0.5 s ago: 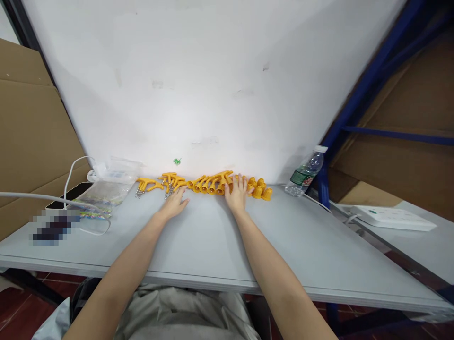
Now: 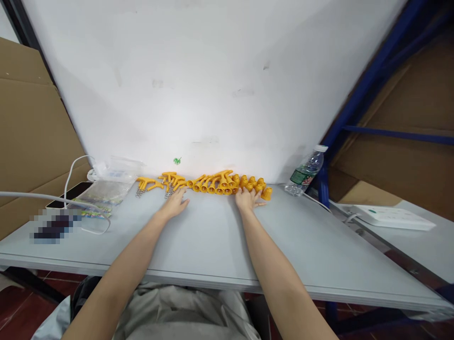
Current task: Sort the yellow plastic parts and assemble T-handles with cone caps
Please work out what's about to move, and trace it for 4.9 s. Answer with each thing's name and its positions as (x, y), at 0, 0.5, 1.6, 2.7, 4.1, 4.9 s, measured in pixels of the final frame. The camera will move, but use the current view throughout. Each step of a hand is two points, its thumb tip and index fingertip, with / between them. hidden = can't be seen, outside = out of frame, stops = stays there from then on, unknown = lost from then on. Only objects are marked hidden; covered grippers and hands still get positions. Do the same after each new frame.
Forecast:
yellow T-handle with metal screw: (169, 176) (169, 176) (169, 176) (167, 177) (162, 180) (175, 189)
yellow cone cap: (239, 190) (222, 182) (205, 185) (206, 186) (202, 188) (200, 190)
left hand: (188, 200)/(190, 188) (180, 192)/(184, 189) (169, 183)/(175, 184) (167, 174)/(170, 175) (170, 187)/(172, 182) (171, 192)/(174, 186)
right hand: (240, 188)/(239, 186) (219, 184)/(219, 176) (204, 194)/(199, 187) (205, 194)/(200, 187) (204, 193)/(206, 185) (203, 194)/(201, 186)

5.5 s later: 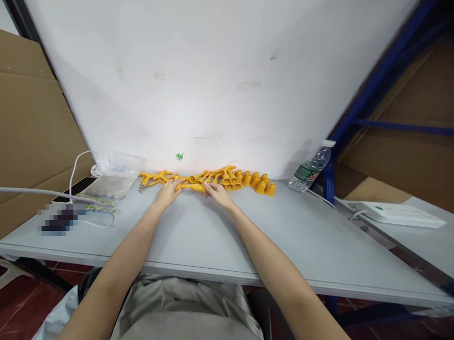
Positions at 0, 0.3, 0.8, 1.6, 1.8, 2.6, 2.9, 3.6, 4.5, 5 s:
yellow T-handle with metal screw: (182, 186) (183, 186) (183, 185) (183, 185) (183, 186) (183, 186) (183, 186) (188, 179) (226, 168) (227, 168)
yellow cone cap: (199, 187) (198, 186) (199, 184) (198, 184) (199, 185) (200, 185) (200, 185) (203, 182) (222, 178) hidden
right hand: (203, 183)/(202, 192) (202, 182)/(206, 195) (201, 187)/(201, 179) (202, 182)/(203, 185) (202, 180)/(205, 188) (204, 180)/(204, 185) (204, 181)/(204, 185) (206, 178)/(209, 179) (221, 181)/(213, 179) (220, 186)/(213, 182)

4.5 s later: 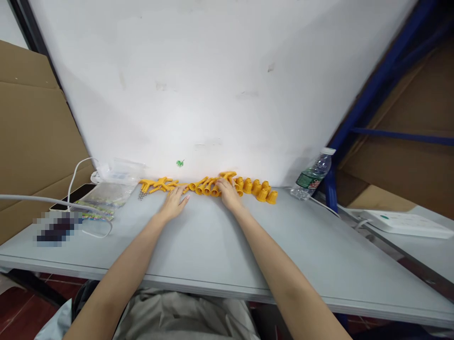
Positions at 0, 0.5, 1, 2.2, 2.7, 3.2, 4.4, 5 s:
yellow T-handle with metal screw: (162, 181) (162, 181) (162, 181) (162, 181) (160, 182) (169, 183) (186, 193) (187, 192)
yellow cone cap: hidden hidden hidden (233, 182) (216, 186) (207, 188) stops
left hand: (188, 196)/(189, 186) (188, 198)/(189, 188) (188, 199)/(189, 189) (169, 194)/(173, 187) (161, 186)/(165, 183) (169, 189)/(174, 182) (184, 196)/(187, 190) (185, 194)/(187, 189)
right hand: (221, 188)/(213, 186) (221, 193)/(213, 189) (248, 190)/(252, 180) (231, 187)/(235, 177) (217, 193)/(218, 184) (213, 195)/(209, 186) (209, 191)/(208, 191) (211, 186)/(211, 197)

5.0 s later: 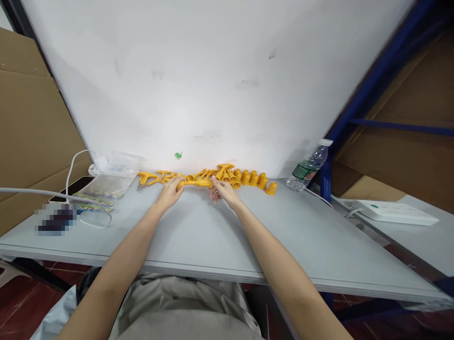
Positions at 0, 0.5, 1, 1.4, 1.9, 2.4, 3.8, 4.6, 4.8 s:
right hand: (209, 177)/(209, 188) (209, 176)/(214, 187) (208, 179)/(212, 187) (207, 182)/(207, 181) (209, 174)/(213, 189) (205, 181)/(205, 177) (204, 177)/(209, 186) stops

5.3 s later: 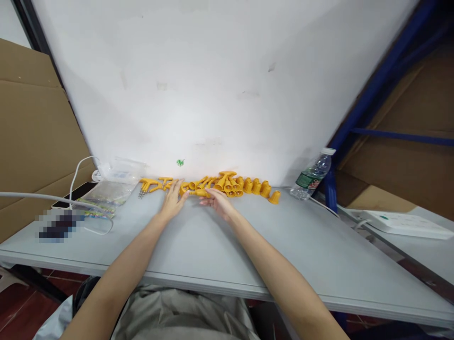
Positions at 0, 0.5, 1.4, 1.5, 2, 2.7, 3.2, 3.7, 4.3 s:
yellow T-handle with metal screw: (185, 189) (212, 172) (214, 177) (214, 177) (214, 177) hidden hidden hidden hidden
yellow cone cap: (201, 192) (215, 184) hidden hidden hidden hidden hidden hidden hidden
yellow T-handle with metal screw: (165, 181) (165, 181) (165, 181) (165, 181) (165, 181) (164, 180) (168, 169) (163, 184) (169, 184)
yellow cone cap: (275, 197) (275, 197) (276, 194) (274, 194) (266, 181) (217, 184) (214, 184) (200, 189) (196, 195)
left hand: (187, 191)/(185, 181) (185, 191)/(186, 184) (187, 194)/(189, 188) (187, 194)/(189, 189) (187, 199)/(190, 201) (166, 182)/(164, 180) (165, 177)/(161, 173) (177, 187)/(173, 185) (181, 186)/(179, 186)
right hand: (205, 187)/(204, 190) (213, 185)/(211, 176) (265, 197)/(268, 192) (264, 198)/(264, 195) (252, 185)/(255, 180) (217, 197)/(211, 188) (212, 195)/(207, 188) (200, 196)/(201, 185) (199, 200)/(196, 191)

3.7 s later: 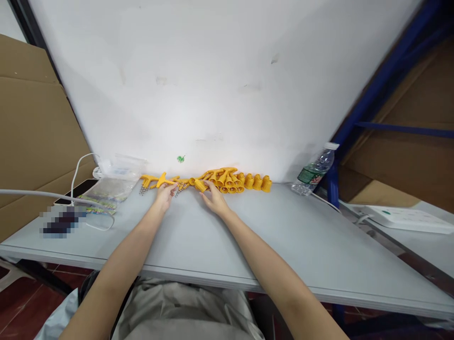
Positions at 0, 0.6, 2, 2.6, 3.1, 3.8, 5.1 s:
yellow T-handle with metal screw: (163, 180) (169, 181) (184, 189) (185, 187) (186, 187) (185, 187) (189, 189)
left hand: (177, 183)/(173, 181) (181, 183)/(179, 183) (188, 194)/(185, 181) (180, 190)/(183, 184) (181, 190)/(184, 184) (180, 190)/(183, 185) (186, 192)/(190, 187)
right hand: (201, 192)/(201, 181) (199, 197)/(196, 188) (205, 185)/(203, 187) (206, 179)/(207, 197) (206, 179)/(207, 194) (204, 181)/(207, 190) unknown

